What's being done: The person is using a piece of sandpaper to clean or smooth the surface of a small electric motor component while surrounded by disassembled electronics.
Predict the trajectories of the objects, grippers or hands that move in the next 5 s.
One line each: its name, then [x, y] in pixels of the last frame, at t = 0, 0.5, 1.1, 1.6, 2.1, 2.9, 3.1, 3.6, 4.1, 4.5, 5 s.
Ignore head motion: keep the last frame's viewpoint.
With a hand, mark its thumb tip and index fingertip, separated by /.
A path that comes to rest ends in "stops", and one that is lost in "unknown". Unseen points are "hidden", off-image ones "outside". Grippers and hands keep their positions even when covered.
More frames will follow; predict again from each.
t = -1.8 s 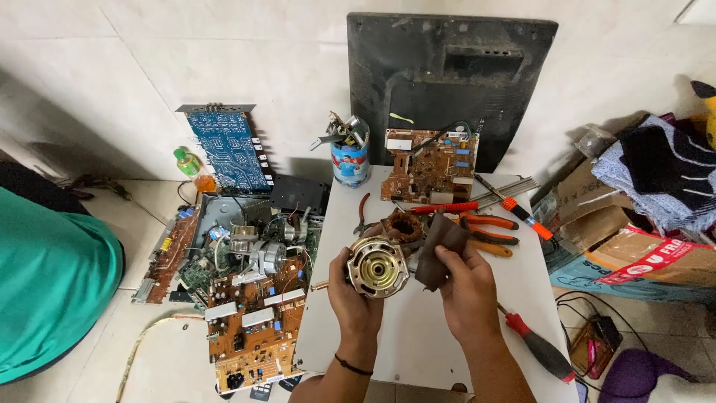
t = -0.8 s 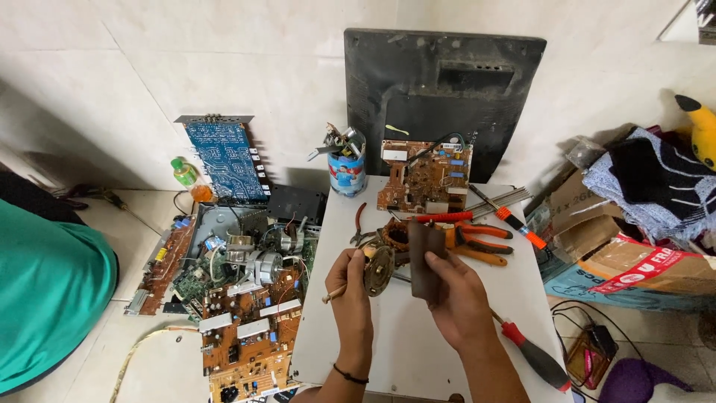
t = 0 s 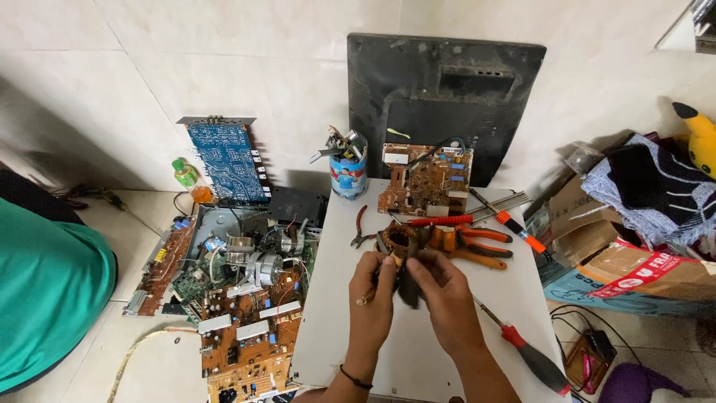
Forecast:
brass-colored metal motor end cap: [393, 270] [389, 263] [375, 280] [372, 278] [377, 276] [376, 288] [378, 277] [370, 285] [374, 292] stops
dark brown sandpaper piece: [412, 279] [407, 276] [388, 261] [389, 253] [396, 251] [392, 265] [410, 260] [394, 264] [386, 273] stops
left hand: [390, 261]/[395, 270] [382, 257]/[390, 267] [352, 255]/[374, 289] [334, 263]/[375, 270] [340, 265]/[379, 270] [334, 277]/[373, 270] [321, 274]/[378, 267] [325, 283]/[381, 282] [346, 275]/[385, 277] [349, 273]/[381, 276] [353, 268]/[378, 285]
right hand: [413, 264]/[407, 258] [399, 284]/[401, 264] [400, 287]/[393, 270] [406, 284]/[394, 263] [409, 280]/[401, 259] [404, 287]/[392, 271] [416, 271]/[413, 257] [409, 285]/[401, 271] [393, 303]/[383, 284] [402, 299]/[390, 277] [407, 294]/[394, 275]

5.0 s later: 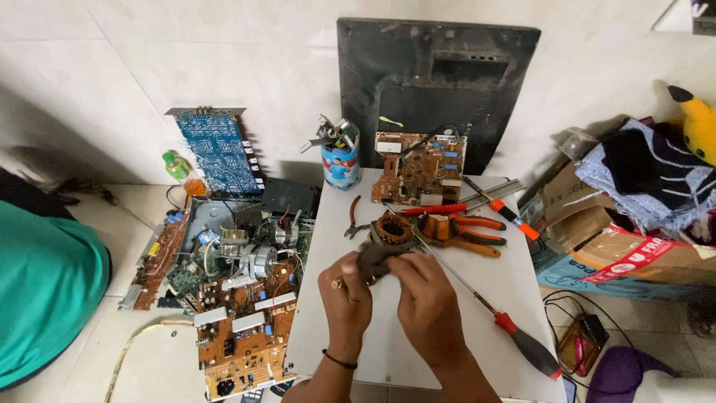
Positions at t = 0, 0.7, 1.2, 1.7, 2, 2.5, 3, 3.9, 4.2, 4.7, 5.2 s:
brass-colored metal motor end cap: [370, 275] [368, 276] [370, 271] [373, 274] [368, 272] [370, 275] [394, 273] [392, 266] [387, 259] [373, 270] [375, 267]
dark brown sandpaper piece: [380, 256] [385, 256] [391, 246] [391, 247] [421, 247] [395, 247] [420, 234] [442, 232] [403, 234] [388, 244] [381, 254]
left hand: [347, 256]/[373, 273] [336, 269]/[378, 262] [318, 266]/[368, 261] [322, 264]/[373, 259] [296, 258]/[351, 251] [304, 253]/[351, 253] [355, 240]/[371, 248] [406, 279]/[408, 243] [383, 275]/[393, 242] [388, 269]/[390, 264] [386, 269]/[388, 256]
right hand: [402, 281]/[389, 263] [397, 282]/[385, 264] [401, 267]/[399, 255] [404, 270]/[399, 254] [432, 254]/[427, 239] [402, 269]/[394, 254] [429, 257]/[419, 246] [437, 249]/[444, 238] [417, 268]/[409, 247] [404, 281]/[394, 259] [401, 294]/[385, 261]

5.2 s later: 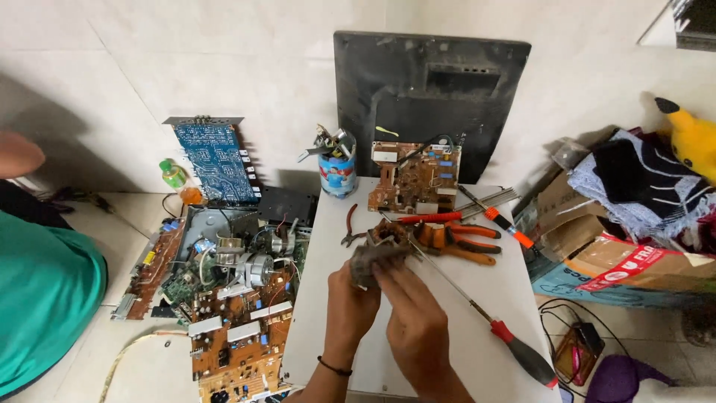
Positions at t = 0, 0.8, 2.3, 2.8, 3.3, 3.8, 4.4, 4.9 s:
brass-colored metal motor end cap: [369, 275] [372, 271] [377, 268] [367, 256] [384, 260] [371, 244] [361, 246] [384, 257]
dark brown sandpaper piece: [375, 262] [388, 237] [425, 246] [431, 246] [406, 241] [383, 253] [378, 257] [402, 254]
left hand: [380, 277]/[382, 264] [386, 277]/[387, 257] [394, 276]/[391, 257] [385, 270]/[374, 245] [369, 259]/[389, 277] [362, 263]/[386, 257] [345, 261]/[370, 277] [367, 263]/[385, 287]
right hand: [395, 301]/[379, 269] [406, 282]/[399, 245] [434, 256]/[429, 241] [449, 254]/[445, 243] [403, 268]/[406, 247] [383, 289]/[376, 272] [379, 291]/[375, 275] [406, 280]/[403, 262]

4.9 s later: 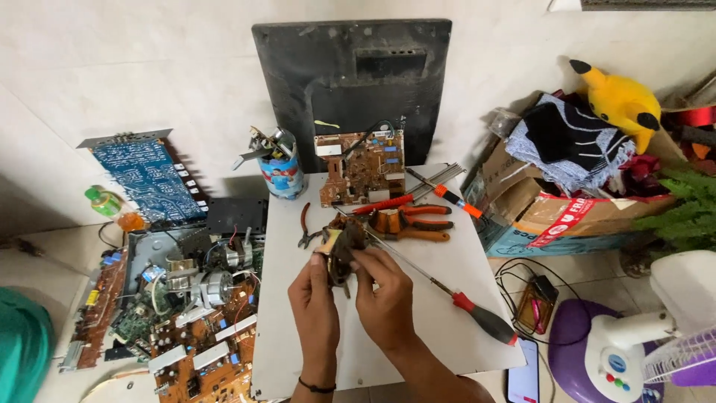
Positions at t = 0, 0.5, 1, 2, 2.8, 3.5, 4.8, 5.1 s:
brass-colored metal motor end cap: [332, 251] [324, 262] hidden hidden hidden [334, 263] [321, 280] [320, 281]
dark brown sandpaper piece: [349, 245] [345, 237] [307, 263] [313, 262] [299, 251] [360, 225] [333, 246] [336, 249]
left hand: [316, 260]/[338, 280] [307, 258]/[334, 279] [297, 289]/[304, 286] [298, 269]/[311, 260] [285, 267]/[309, 264] [297, 260]/[326, 260] [278, 256]/[309, 262] [279, 256]/[311, 261]
right hand: [357, 269]/[351, 253] [346, 272]/[337, 252] [314, 295]/[309, 281] [322, 298]/[315, 273] [313, 285]/[303, 253] [368, 238]/[364, 222] [350, 265]/[336, 255] [344, 273]/[330, 258]

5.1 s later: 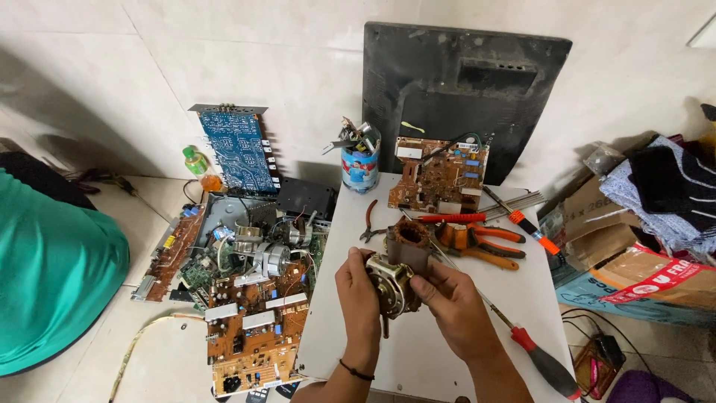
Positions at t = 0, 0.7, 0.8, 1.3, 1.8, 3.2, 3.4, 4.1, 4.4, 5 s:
brass-colored metal motor end cap: [388, 284] [419, 262] [418, 267] [394, 269] [397, 268] [394, 253] [392, 271] [394, 276] [386, 277] [393, 279]
dark brown sandpaper piece: [411, 256] [450, 235] [445, 240] [444, 240] [413, 251] [444, 254] [416, 244] [413, 245] [408, 264] [410, 242]
left hand: [352, 250]/[381, 263] [408, 261]/[402, 234] [403, 258]/[404, 247] [380, 248]/[381, 272] [389, 259]/[386, 281] [406, 267]/[394, 254] [409, 277]/[407, 262] [404, 279]/[402, 257] [402, 272]/[395, 261] [404, 286]/[400, 263]
right hand: [415, 282]/[402, 263] [458, 256]/[445, 242] [448, 261]/[438, 249] [441, 264]/[445, 249] [430, 281]/[419, 257] [450, 264]/[452, 243] [425, 285]/[420, 253] [417, 279]/[412, 252] [404, 296]/[396, 266] [425, 274]/[415, 240]

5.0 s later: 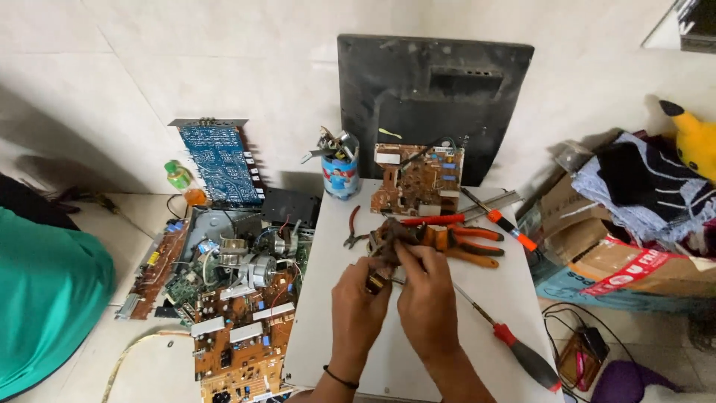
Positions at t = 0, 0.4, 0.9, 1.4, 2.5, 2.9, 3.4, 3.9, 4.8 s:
brass-colored metal motor end cap: [377, 281] [381, 279] [387, 277] [392, 274] [409, 284] stops
dark brown sandpaper piece: [392, 244] [385, 268] [388, 266] [427, 251] [417, 242] stops
left hand: [388, 288]/[383, 265] [383, 280]/[376, 255] [391, 280]/[387, 255] [407, 288]/[401, 270] [421, 305]/[407, 300] [420, 307]/[407, 299] [422, 308]/[404, 305] [420, 306]/[407, 299] [419, 307]/[409, 298]
right hand: [407, 275]/[397, 242] [392, 301]/[376, 273] [395, 294]/[382, 268] [434, 260]/[432, 241] [437, 264]/[422, 248] stops

